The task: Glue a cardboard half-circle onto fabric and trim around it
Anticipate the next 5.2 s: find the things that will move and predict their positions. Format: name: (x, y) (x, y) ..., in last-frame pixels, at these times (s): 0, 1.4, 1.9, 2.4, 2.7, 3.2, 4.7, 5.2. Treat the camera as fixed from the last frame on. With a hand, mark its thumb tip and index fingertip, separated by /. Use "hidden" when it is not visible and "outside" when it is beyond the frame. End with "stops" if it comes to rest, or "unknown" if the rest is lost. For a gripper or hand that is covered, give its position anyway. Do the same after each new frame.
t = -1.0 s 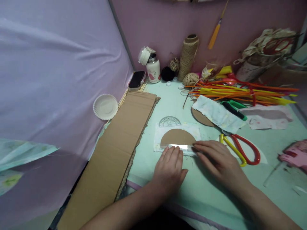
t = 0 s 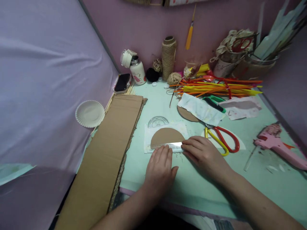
left hand: (175, 163)/(171, 149) (169, 153)/(173, 150) (167, 155)/(172, 153) (167, 156)/(173, 153) (167, 156)/(172, 155) (169, 157)/(173, 154) stops
right hand: (185, 149)/(180, 147) (184, 149)/(182, 149) (189, 156)/(184, 153) (193, 156)/(185, 152) stops

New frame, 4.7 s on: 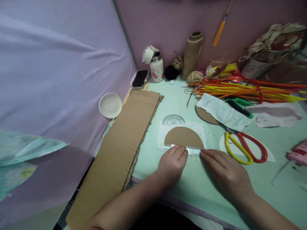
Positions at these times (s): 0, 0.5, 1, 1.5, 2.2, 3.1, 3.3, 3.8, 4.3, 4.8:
left hand: (186, 155)/(189, 151) (186, 155)/(188, 151) (181, 156)/(187, 151) (163, 150)/(162, 139) (165, 149)/(163, 139) (163, 151)/(162, 139) (162, 150)/(161, 137) stops
right hand: (210, 160)/(200, 154) (210, 160)/(201, 154) (210, 160)/(200, 153) (210, 160)/(200, 153) (214, 159)/(206, 150) (211, 162)/(202, 154) (210, 161)/(200, 155) (208, 158)/(201, 155) (207, 156)/(202, 154) (205, 155)/(204, 153)

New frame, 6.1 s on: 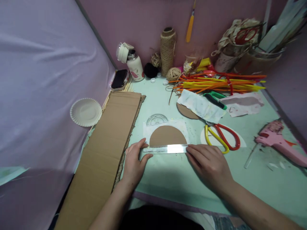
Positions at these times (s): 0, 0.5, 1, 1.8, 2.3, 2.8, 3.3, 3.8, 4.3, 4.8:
left hand: (148, 152)/(145, 140) (148, 152)/(145, 140) (149, 153)/(146, 140) (151, 154)/(150, 150) (150, 153)/(150, 150) (148, 153)/(146, 148) (150, 153)/(153, 148) (150, 154)/(155, 147) (151, 157)/(157, 148) (153, 155)/(159, 148)
right hand: (188, 152)/(187, 150) (189, 152)/(185, 150) (189, 154)/(185, 151) (189, 154)/(186, 150) (191, 155)/(185, 150) stops

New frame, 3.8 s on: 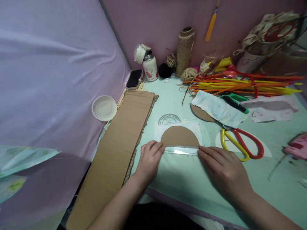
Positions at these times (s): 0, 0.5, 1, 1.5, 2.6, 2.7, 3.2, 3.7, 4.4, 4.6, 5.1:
pale blue fabric scrap: (219, 109) (219, 109) (219, 109) (219, 109) (219, 109) (219, 109) (219, 109) (210, 106) (230, 66) (203, 70) (179, 102)
spare cardboard half-circle: (202, 112) (202, 112) (202, 112) (202, 112) (202, 112) (202, 112) (202, 112) (199, 110) (209, 68) (185, 69) (164, 102)
left hand: (161, 152)/(166, 146) (162, 154)/(168, 147) (164, 153)/(170, 146) (167, 154)/(172, 146) (163, 154)/(172, 146) (162, 153)/(172, 146) (160, 152)/(171, 146) (162, 153)/(171, 146) stops
right hand: (208, 157)/(198, 152) (206, 157)/(198, 151) (207, 157)/(198, 151) (207, 157)/(199, 151) (206, 154)/(197, 149) (204, 153)/(197, 149) (210, 133)/(208, 127) (206, 111)/(213, 101) (214, 67)/(216, 65) (189, 66)/(190, 66) (215, 97)/(216, 98)

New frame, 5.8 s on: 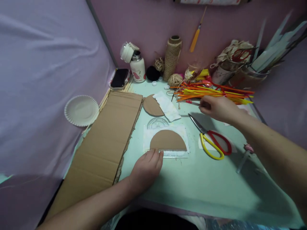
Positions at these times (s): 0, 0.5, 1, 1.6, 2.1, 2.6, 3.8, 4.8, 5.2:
red and grey pen: (197, 104) (207, 153) (189, 168) (188, 168) (188, 169) (189, 169) (184, 141) stops
right hand: (202, 107)/(201, 106) (188, 145)/(183, 143) (183, 158)/(176, 154) (183, 157)/(176, 153) (184, 157)/(175, 153) (183, 156)/(175, 152) (172, 143)/(174, 149) stops

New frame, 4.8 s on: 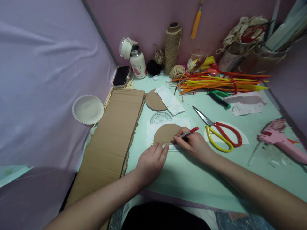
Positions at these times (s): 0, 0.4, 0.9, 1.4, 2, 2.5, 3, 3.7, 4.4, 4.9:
clear plastic ruler: (171, 148) (171, 148) (171, 147) (171, 148) (172, 148) (172, 148) (168, 137) (174, 149) (176, 161) (176, 161)
red and grey pen: (186, 134) (185, 134) (186, 135) (189, 133) (197, 131) (194, 133) (203, 128) (201, 131) (197, 132) (196, 132)
left hand: (163, 153)/(167, 146) (163, 153)/(167, 146) (163, 153)/(167, 146) (163, 153)/(167, 146) (163, 153)/(167, 146) (162, 154)/(167, 146) (154, 142)/(159, 136) (159, 150)/(164, 146) (156, 134)/(158, 128) (156, 122)/(155, 117)
right hand: (175, 137)/(177, 142) (175, 137)/(177, 143) (175, 137)/(177, 142) (176, 135)/(178, 140) (187, 127)/(186, 128) (184, 129)/(184, 131) (191, 122)/(191, 125) (189, 124)/(189, 128) (187, 127)/(186, 130) (186, 127)/(185, 131)

